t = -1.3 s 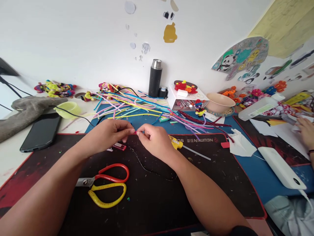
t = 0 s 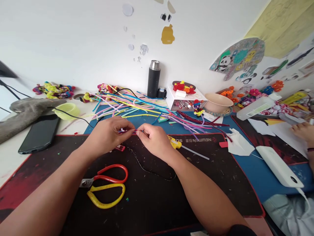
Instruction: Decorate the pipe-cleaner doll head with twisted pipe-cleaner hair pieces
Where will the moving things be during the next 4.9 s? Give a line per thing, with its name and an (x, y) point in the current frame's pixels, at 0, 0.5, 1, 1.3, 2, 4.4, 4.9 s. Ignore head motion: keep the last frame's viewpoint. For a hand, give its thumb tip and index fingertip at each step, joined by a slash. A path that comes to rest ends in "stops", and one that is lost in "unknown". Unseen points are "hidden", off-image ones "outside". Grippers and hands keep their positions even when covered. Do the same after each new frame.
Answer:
hot pink pipe cleaner: (135, 132) (135, 132) (134, 132) (136, 129) (133, 130) hidden (133, 113)
left hand: (134, 130)/(134, 132) (134, 132)/(137, 133) (132, 130)/(136, 134) (136, 129)/(134, 132) (135, 131)/(132, 131) (126, 117)/(122, 124) (132, 111)/(127, 117)

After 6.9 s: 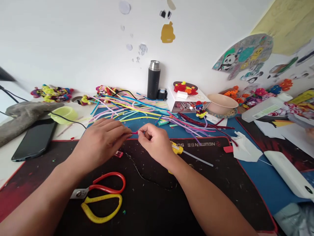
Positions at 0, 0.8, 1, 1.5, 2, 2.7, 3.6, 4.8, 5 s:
hot pink pipe cleaner: (135, 133) (134, 135) (136, 135) (136, 135) (133, 139) (135, 136) (131, 140) (135, 131) (135, 132)
left hand: (130, 135)/(132, 135) (135, 135)/(132, 138) (139, 136)/(135, 142) (136, 142)/(134, 145) (129, 138)/(131, 141) (139, 137)/(135, 142) (130, 137)/(126, 143) (134, 132)/(136, 134) (135, 134)/(136, 135)
right hand: (139, 133)/(139, 136) (135, 134)/(137, 137) (137, 132)/(139, 136) (138, 133)/(139, 137) (135, 137)/(136, 141) (135, 132)/(138, 138) (134, 139)/(136, 142) (135, 131)/(140, 136) (136, 132)/(139, 137)

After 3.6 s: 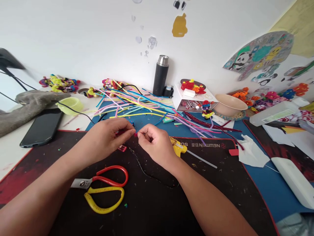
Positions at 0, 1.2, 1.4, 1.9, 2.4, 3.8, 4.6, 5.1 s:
hot pink pipe cleaner: (136, 134) (140, 127) (140, 127) (139, 128) (136, 132) (139, 128) (137, 132) (137, 131)
left hand: (136, 131)/(131, 138) (139, 127)/(142, 129) (140, 129)/(141, 130) (137, 127)/(135, 131) (138, 130)/(135, 134) (137, 131)/(136, 135) (138, 130)/(133, 133) (134, 126)/(135, 129)
right hand: (139, 134)/(140, 138) (141, 127)/(145, 132) (141, 127)/(144, 132) (137, 131)/(139, 131) (136, 133)/(138, 136) (137, 134)/(138, 139) (135, 134)/(135, 128) (135, 137)/(134, 142)

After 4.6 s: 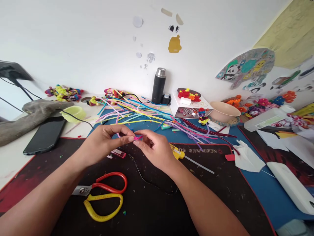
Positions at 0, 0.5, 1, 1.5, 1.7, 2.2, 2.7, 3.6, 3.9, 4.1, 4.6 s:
hot pink pipe cleaner: (137, 138) (136, 137) (138, 140) (138, 137) (137, 137) (141, 141) (137, 138) (138, 137) (139, 140) (143, 142) (141, 137)
left hand: (137, 137)/(132, 139) (134, 133)/(135, 136) (135, 140)/(137, 141) (136, 137)/(134, 139) (135, 134)/(134, 137) (136, 140)/(137, 143) (134, 136)/(135, 138) (135, 135)/(134, 138) (136, 139)/(137, 142) (137, 142)/(138, 143) (136, 137)/(137, 140)
right hand: (135, 140)/(135, 135) (134, 143)/(133, 148) (140, 139)/(141, 145) (138, 138)/(138, 147) (136, 143)/(136, 147) (142, 136)/(139, 140) (139, 141)/(138, 148) (138, 141)/(142, 151) (139, 142)/(145, 153) (140, 141)/(146, 152) (138, 137)/(141, 140)

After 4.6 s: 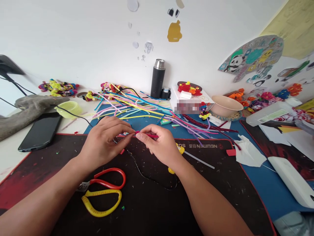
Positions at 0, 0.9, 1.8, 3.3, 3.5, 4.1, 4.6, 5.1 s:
hot pink pipe cleaner: (139, 133) (144, 129) (141, 132) (136, 133) (132, 133) (134, 140) (132, 135) (133, 135)
left hand: (133, 133)/(135, 136) (133, 133)/(135, 134) (137, 134)/(135, 139) (135, 140)/(133, 146) (136, 138)/(133, 143) (135, 138)/(134, 142) (137, 138)/(133, 141) (139, 135)/(133, 139)
right hand: (136, 133)/(139, 136) (138, 129)/(139, 136) (139, 133)/(137, 137) (134, 138)/(138, 142) (134, 137)/(137, 137) (136, 135)/(136, 139) (137, 136)/(138, 141) (134, 139)/(136, 144)

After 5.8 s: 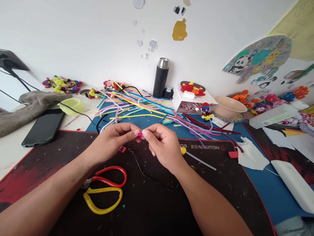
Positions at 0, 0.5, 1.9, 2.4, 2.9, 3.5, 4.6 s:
left hand: (142, 131)/(141, 137) (146, 141)/(142, 145) (142, 131)/(133, 140) (142, 129)/(138, 134) (145, 133)/(143, 133) (145, 135)/(142, 132) (143, 134)/(135, 138)
right hand: (140, 130)/(143, 138) (146, 127)/(147, 135) (140, 135)/(140, 140) (142, 131)/(143, 138) (143, 131)/(144, 138) (145, 129)/(146, 136) (141, 133)/(142, 139)

